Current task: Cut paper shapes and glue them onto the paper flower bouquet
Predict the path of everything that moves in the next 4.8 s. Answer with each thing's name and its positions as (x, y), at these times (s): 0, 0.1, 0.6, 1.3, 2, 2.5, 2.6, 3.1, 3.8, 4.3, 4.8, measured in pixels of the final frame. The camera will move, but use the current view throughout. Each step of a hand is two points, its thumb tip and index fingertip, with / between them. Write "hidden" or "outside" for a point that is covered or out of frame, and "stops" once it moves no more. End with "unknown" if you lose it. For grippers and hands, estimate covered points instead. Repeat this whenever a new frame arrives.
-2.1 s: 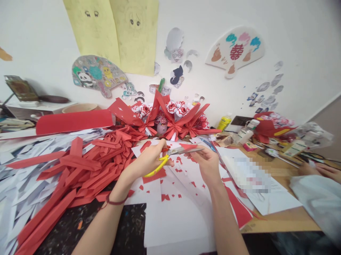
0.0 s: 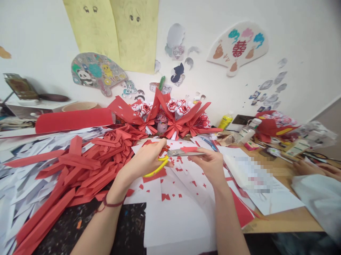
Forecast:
small red paper piece: (190, 149) (190, 149) (191, 146) (194, 142) (197, 143) (199, 147) (199, 147) stops
left hand: (164, 158)/(162, 153) (163, 158)/(162, 153) (171, 158)/(164, 152) (175, 159)/(165, 151) (177, 158)/(165, 151) (178, 158)/(167, 152) (178, 157)/(167, 152) (178, 157)/(168, 152) (176, 158)/(169, 153) (171, 158)/(170, 153) (171, 158)/(169, 154)

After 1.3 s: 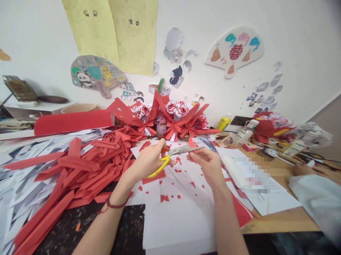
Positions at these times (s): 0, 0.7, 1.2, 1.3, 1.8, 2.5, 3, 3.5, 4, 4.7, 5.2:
small red paper piece: (192, 144) (196, 144) (197, 148) stops

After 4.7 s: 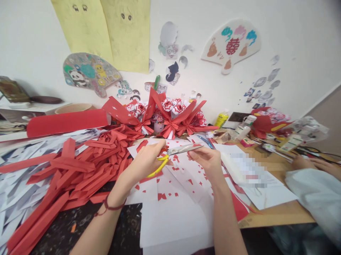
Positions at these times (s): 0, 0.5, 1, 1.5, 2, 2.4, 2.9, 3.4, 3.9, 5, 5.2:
right hand: (190, 153)/(189, 153) (189, 152)/(189, 153) (189, 152)/(189, 153) (190, 152)/(190, 152) (190, 152)/(190, 151) (191, 152)/(191, 151) (191, 149)/(190, 149) (195, 147)/(195, 146) (196, 148)/(196, 146) (193, 150)/(194, 146) (193, 149)/(194, 148)

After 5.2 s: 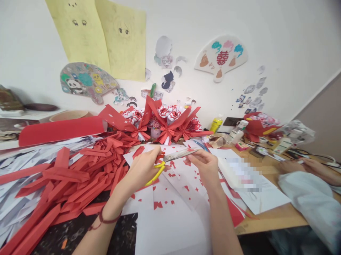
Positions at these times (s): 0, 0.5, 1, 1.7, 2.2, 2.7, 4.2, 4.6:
small red paper piece: (190, 151) (190, 151) (188, 151) (182, 146) stops
right hand: (188, 155)/(189, 154) (188, 154)/(185, 154) (190, 152)/(185, 155) (184, 153)/(178, 159) (183, 154)/(180, 160) (185, 155)/(182, 164) stops

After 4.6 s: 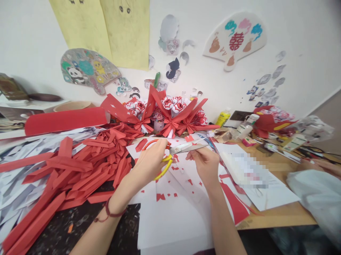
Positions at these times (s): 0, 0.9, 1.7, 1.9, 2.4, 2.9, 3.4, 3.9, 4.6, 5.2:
yellow and red handled scissors: (172, 153) (171, 153) (169, 152) (169, 152) (169, 152) (168, 152) (168, 151) (161, 142) (157, 143) (159, 145)
small red paper piece: (189, 140) (187, 140) (185, 140) (185, 140) (183, 140) (182, 141) (181, 141) (185, 147) (190, 157) (190, 157)
left hand: (168, 157)/(166, 152) (165, 156)/(166, 152) (168, 156)/(165, 150) (167, 157)/(164, 151) (167, 157)/(164, 151) (166, 156)/(163, 151) (164, 155)/(162, 151) (158, 146)/(154, 143) (153, 145)/(151, 142) (153, 147)/(153, 143)
right hand: (192, 149)/(188, 158) (192, 148)/(188, 157) (192, 148)/(187, 153) (192, 148)/(187, 152) (192, 148)/(187, 152) (192, 148)/(187, 152) (189, 148)/(186, 151) (184, 158)/(180, 157) (182, 185)/(177, 182) (180, 181)/(177, 182)

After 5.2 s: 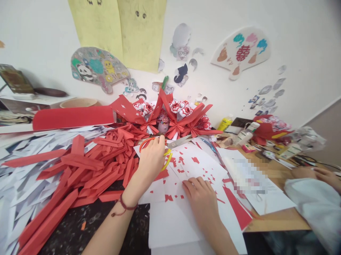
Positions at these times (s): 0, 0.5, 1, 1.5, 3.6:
yellow and red handled scissors: (169, 147) (169, 147) (168, 147) (169, 148) (163, 131)
left hand: (163, 149)/(163, 145) (163, 148)/(162, 145) (163, 148)/(162, 144) (163, 150)/(163, 147) (159, 135)/(156, 134)
right hand: (189, 183)/(185, 184) (189, 183)/(185, 188) (207, 182)/(205, 183) (222, 178)/(219, 179) unknown

